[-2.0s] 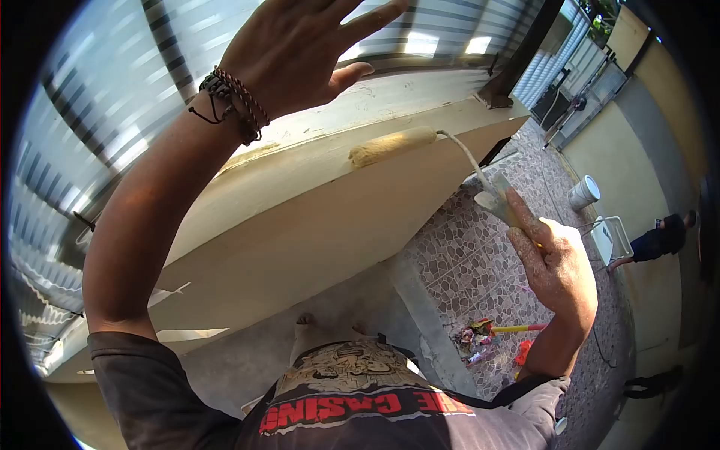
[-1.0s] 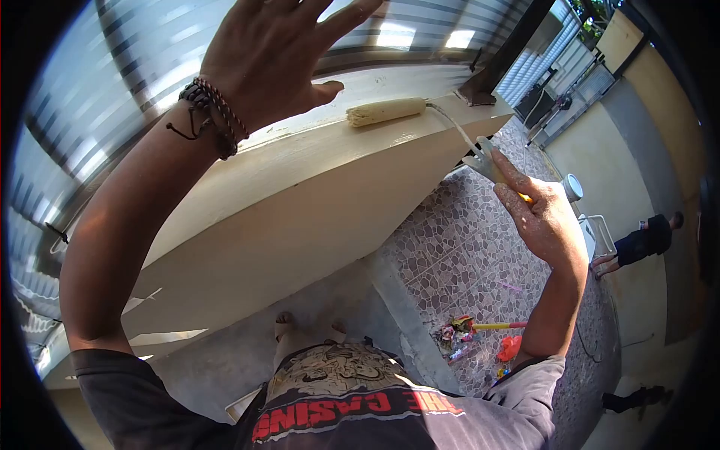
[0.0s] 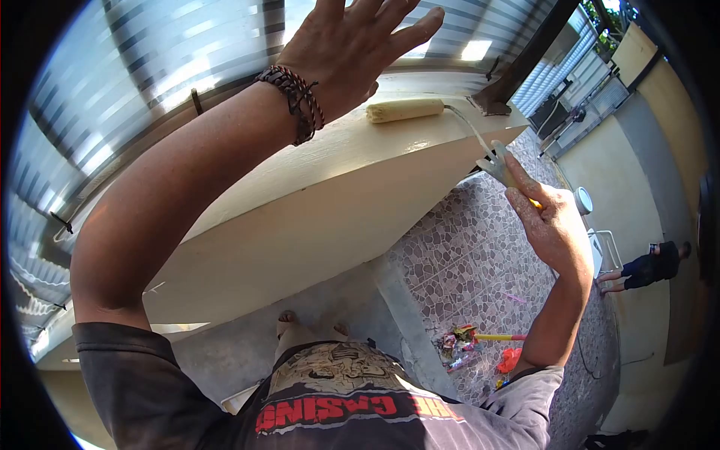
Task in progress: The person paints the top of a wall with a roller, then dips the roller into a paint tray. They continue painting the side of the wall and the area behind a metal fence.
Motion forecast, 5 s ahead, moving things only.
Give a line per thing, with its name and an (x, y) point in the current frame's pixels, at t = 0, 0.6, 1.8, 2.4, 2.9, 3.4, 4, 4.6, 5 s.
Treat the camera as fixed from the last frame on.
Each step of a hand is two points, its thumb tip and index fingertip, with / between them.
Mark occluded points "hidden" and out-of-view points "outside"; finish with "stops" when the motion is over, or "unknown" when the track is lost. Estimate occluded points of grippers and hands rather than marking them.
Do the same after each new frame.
small paint roller with yellow handle: (467, 124) (463, 148) (360, 150) (374, 182) (503, 187) (515, 138) (510, 128) (515, 136) (508, 121)
left hand: (382, 60)/(432, 11) (282, 115)/outside (230, 138)/(244, 36) (217, 109)/(238, 53) (244, 139)/(251, 52) (419, 76)/(472, 31) (406, 85)/(464, 30) (403, 86)/(458, 31) (403, 85)/(465, 30)
right hand: (511, 195)/(510, 158) (515, 240)/(515, 199) (423, 249)/(416, 196) (440, 304)/(439, 245) (539, 294)/(552, 247) (555, 207)/(553, 174) (542, 185)/(534, 157) (550, 201)/(544, 180) (541, 178)/(533, 158)

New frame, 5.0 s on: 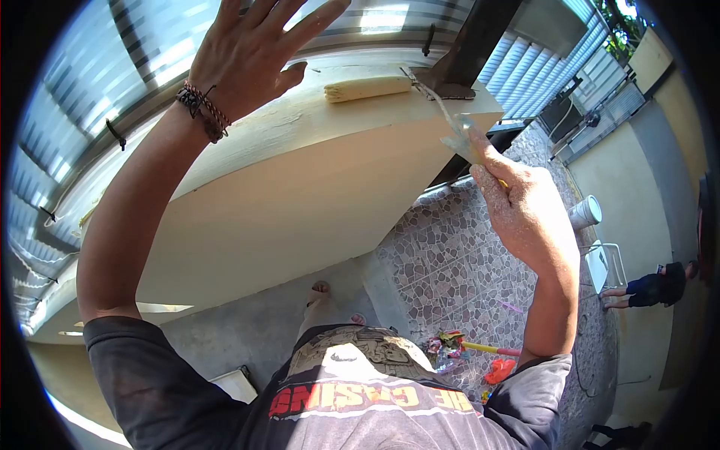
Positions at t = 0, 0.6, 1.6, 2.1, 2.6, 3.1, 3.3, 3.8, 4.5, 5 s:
small paint roller with yellow handle: (436, 100) (427, 87) (406, 69) (397, 59) (399, 63) (399, 59) (405, 67) (422, 85) (474, 148) (612, 176)
left hand: (303, 74)/outside (304, 77)/outside (349, 29)/outside (359, 25)/(394, 5) (361, 27)/(395, 8) (361, 27)/(386, 11) (364, 30)/(388, 12) (372, 31)/(390, 10) (357, 25)/(381, 11) (356, 25)/(380, 11)
right hand: (484, 175)/(478, 149) (467, 147)/(460, 120) (439, 105)/(437, 88) (429, 94)/(427, 80) (437, 102)/(429, 79) (430, 90)/(429, 70) (448, 107)/(442, 82) (479, 135)/(472, 108) (514, 220)/(510, 179) (564, 292)/(581, 252)

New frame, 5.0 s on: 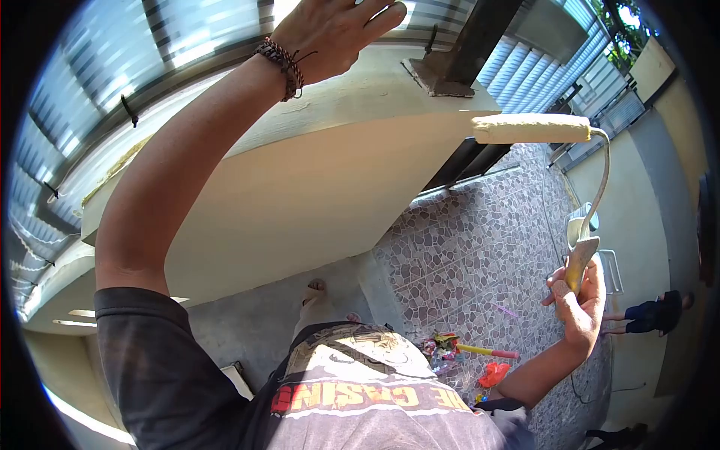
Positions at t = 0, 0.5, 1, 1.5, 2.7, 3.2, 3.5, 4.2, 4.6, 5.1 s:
small paint roller with yellow handle: (605, 169) (411, 135) (367, 87) (360, 83) (376, 134) (529, 210) (469, 159) (343, 71) (332, 67) (329, 83)
left hand: (366, 22)/(389, 10) (372, 24)/(387, 12) (368, 30)/(395, 14) (371, 30)/(391, 18) (348, 37)/(384, 24) (230, 81)/outside (239, 84)/outside (222, 75)/outside (242, 75)/(230, 9) (240, 73)/(230, 9)
right hand: (560, 281)/(576, 242) (482, 221)/(491, 173) (409, 136)/(416, 99) (390, 129)/(399, 112) (433, 246)/(446, 174) (508, 319)/(511, 281) (490, 265)/(483, 237) (392, 109)/(399, 120) (377, 104)/(392, 107) (382, 117)/(397, 121)

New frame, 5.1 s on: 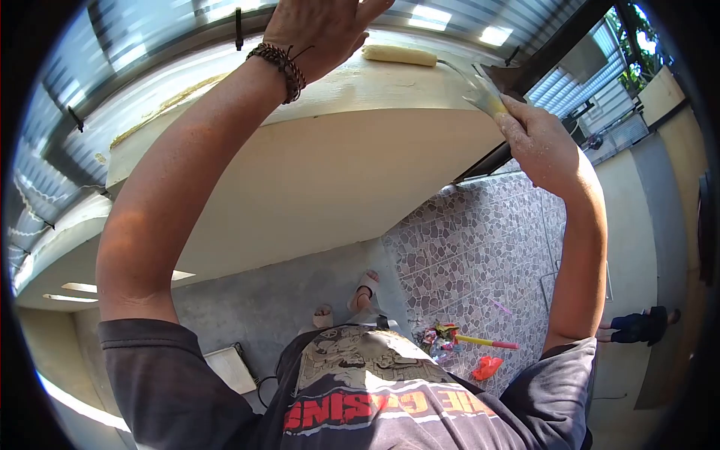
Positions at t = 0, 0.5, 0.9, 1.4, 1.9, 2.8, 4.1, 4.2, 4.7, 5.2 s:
small paint roller with yellow handle: (458, 72) (453, 73) (493, 128) (500, 139) (384, 90) (383, 72) (408, 71) (398, 55) stops
left hand: (368, 35)/outside (357, 7)/outside (259, 49)/outside (221, 68)/outside (227, 72)/outside (266, 41)/outside (269, 40)/outside (267, 45)/outside (269, 41)/outside (270, 36)/outside
right hand: (506, 112)/(503, 117) (501, 126)/(496, 109) (550, 196)/(545, 163) (568, 236)/(560, 194) (457, 149)/(450, 124) (446, 119)/(447, 111) (457, 112)/(457, 98) (436, 89)/(440, 77) (445, 102)/(451, 89) (452, 114)/(451, 88)

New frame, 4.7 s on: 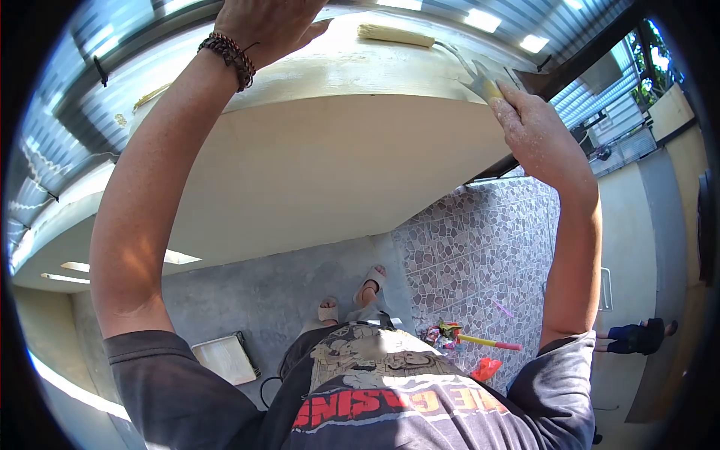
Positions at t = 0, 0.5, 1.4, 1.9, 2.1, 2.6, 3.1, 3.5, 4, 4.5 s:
small paint roller with yellow handle: (456, 54) (455, 52) (430, 43) (409, 34) (435, 56) (455, 76) (575, 191) (595, 163) (582, 144) (591, 182)
right hand: (497, 97)/(497, 87) (502, 109)/(499, 85) (473, 98)/(478, 83) (438, 72)/(445, 65) (488, 123)/(488, 101) (510, 152)/(504, 113) (567, 282)/(571, 256) (590, 221)/(601, 199) (586, 200)/(593, 173) (569, 224)/(570, 217)

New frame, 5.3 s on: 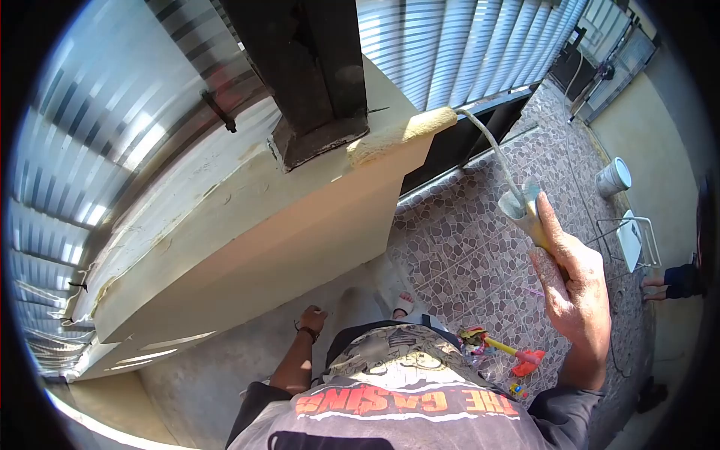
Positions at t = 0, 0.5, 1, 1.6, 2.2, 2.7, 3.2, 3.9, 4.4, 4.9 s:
small paint roller with yellow handle: (493, 143) (486, 126) (485, 125) (510, 136) (505, 137) (535, 124) (488, 88) (499, 93) (450, 40) (452, 34)
left hand: (327, 313)/(319, 310) (396, 299)/(397, 274) (181, 150)/(157, 102) (221, 161)/(183, 117) (216, 157)/(187, 108) (224, 154)/(185, 104) (233, 156)/(192, 101) (238, 160)/(194, 107) (247, 166)/(190, 120) (260, 171)/(183, 108)
right hand: (541, 258)/(542, 199) (554, 253)/(544, 191) (553, 246)/(543, 183) (561, 256)/(560, 189) (559, 263)/(553, 195) (583, 243)/(581, 179) (555, 193)/(542, 132) (567, 205)/(552, 140) (513, 126)/(489, 74) (506, 132)/(481, 69)

